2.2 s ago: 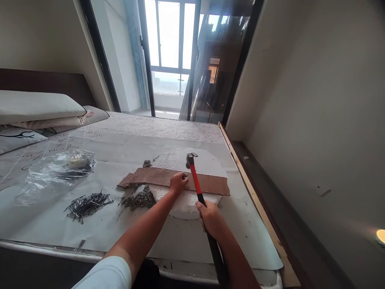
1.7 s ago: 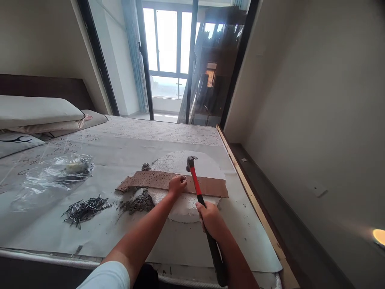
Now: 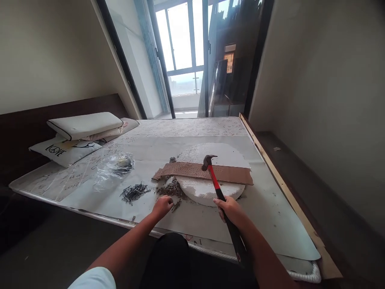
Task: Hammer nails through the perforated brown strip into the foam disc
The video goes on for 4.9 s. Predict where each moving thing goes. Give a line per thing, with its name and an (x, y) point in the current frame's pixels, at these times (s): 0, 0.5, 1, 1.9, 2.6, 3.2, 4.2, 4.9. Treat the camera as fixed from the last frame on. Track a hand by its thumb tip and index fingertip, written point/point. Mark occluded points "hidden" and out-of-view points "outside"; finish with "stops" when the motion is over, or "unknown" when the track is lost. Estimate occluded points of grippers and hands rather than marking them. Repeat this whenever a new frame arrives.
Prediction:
red and black claw hammer: (220, 195) (227, 196) (234, 190) (230, 186) (226, 184) (220, 181) stops
left hand: (174, 202)/(173, 203) (176, 196)/(176, 197) (209, 162)/(203, 169) (212, 163)/(209, 169) (211, 163)/(211, 168) (211, 165)/(211, 171) (210, 167)/(210, 171) (202, 162)/(203, 163)
right hand: (213, 200)/(219, 205) (219, 199)/(225, 206) (226, 190)/(231, 199) (225, 185)/(229, 195) (221, 183)/(225, 193) stops

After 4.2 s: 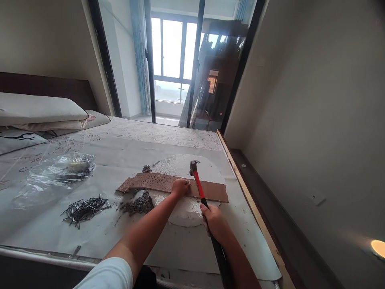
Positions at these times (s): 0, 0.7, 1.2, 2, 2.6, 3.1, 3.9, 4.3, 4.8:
red and black claw hammer: (205, 203) (205, 202) (204, 215) (208, 215) (218, 210) (215, 207) (210, 202) (207, 203) (205, 208)
left hand: (190, 183)/(189, 188) (182, 178)/(183, 179) (154, 197)/(156, 198) (147, 215)/(149, 216) (195, 178)/(189, 185) (195, 179)/(189, 186) (194, 182)/(190, 188) (193, 182)/(191, 188) (192, 184)/(192, 187)
right hand: (200, 204)/(203, 215) (200, 204)/(203, 215) (199, 218)/(204, 227) (202, 214)/(205, 224) (209, 210)/(213, 218) (206, 207)/(211, 216) (204, 203)/(206, 214) (201, 204)/(203, 215) (201, 207)/(206, 218)

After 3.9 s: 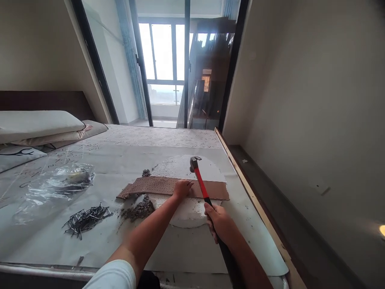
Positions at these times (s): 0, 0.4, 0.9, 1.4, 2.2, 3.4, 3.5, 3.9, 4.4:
red and black claw hammer: (208, 202) (206, 203) (204, 208) (203, 210) (215, 219) (217, 206) (216, 205) (213, 204) (209, 202)
left hand: (193, 182)/(190, 189) (192, 183)/(191, 189) (192, 185)/(192, 188) (183, 176)/(185, 176) (151, 232)/(149, 236) (194, 182)/(194, 185) (194, 182)/(194, 185) (194, 182)/(194, 187) (193, 184)/(193, 189)
right hand: (203, 203)/(206, 214) (199, 205)/(203, 216) (201, 207)/(206, 218) (199, 211)/(202, 221) (209, 215)/(212, 225) (209, 206)/(214, 216) (208, 205)/(213, 216) (205, 205)/(210, 214) (201, 207)/(205, 215)

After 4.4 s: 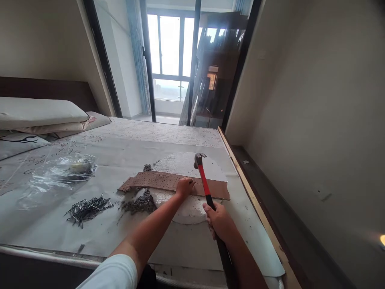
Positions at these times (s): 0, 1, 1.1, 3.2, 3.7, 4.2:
red and black claw hammer: (210, 201) (210, 203) (210, 204) (224, 216) (222, 211) (219, 208)
left hand: (194, 182)/(194, 187) (193, 185)/(194, 185) (189, 182)/(192, 182) (163, 204)/(157, 208) (198, 178)/(196, 184) (197, 178)/(196, 185)
right hand: (202, 205)/(206, 214) (202, 207)/(207, 215) (202, 207)/(206, 215) (216, 216)/(221, 224) (214, 214)/(219, 221) (211, 208)/(216, 217)

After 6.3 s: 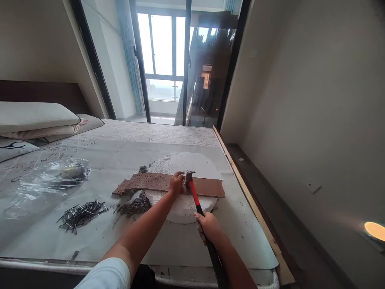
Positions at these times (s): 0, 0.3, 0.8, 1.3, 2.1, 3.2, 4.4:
red and black claw hammer: (200, 210) (206, 207) (208, 214) (213, 215) (218, 206) (214, 201) (209, 202)
left hand: (183, 177)/(185, 174) (180, 175)/(184, 175) (133, 233)/(136, 235) (140, 225)/(138, 226) (188, 178)/(189, 181) (196, 174)/(198, 178) unknown
right hand: (192, 213)/(196, 219) (197, 210)/(202, 218) (201, 215)/(205, 224) (204, 216)/(208, 226) (211, 207)/(214, 215) (206, 200)/(210, 209) (201, 205)/(206, 215)

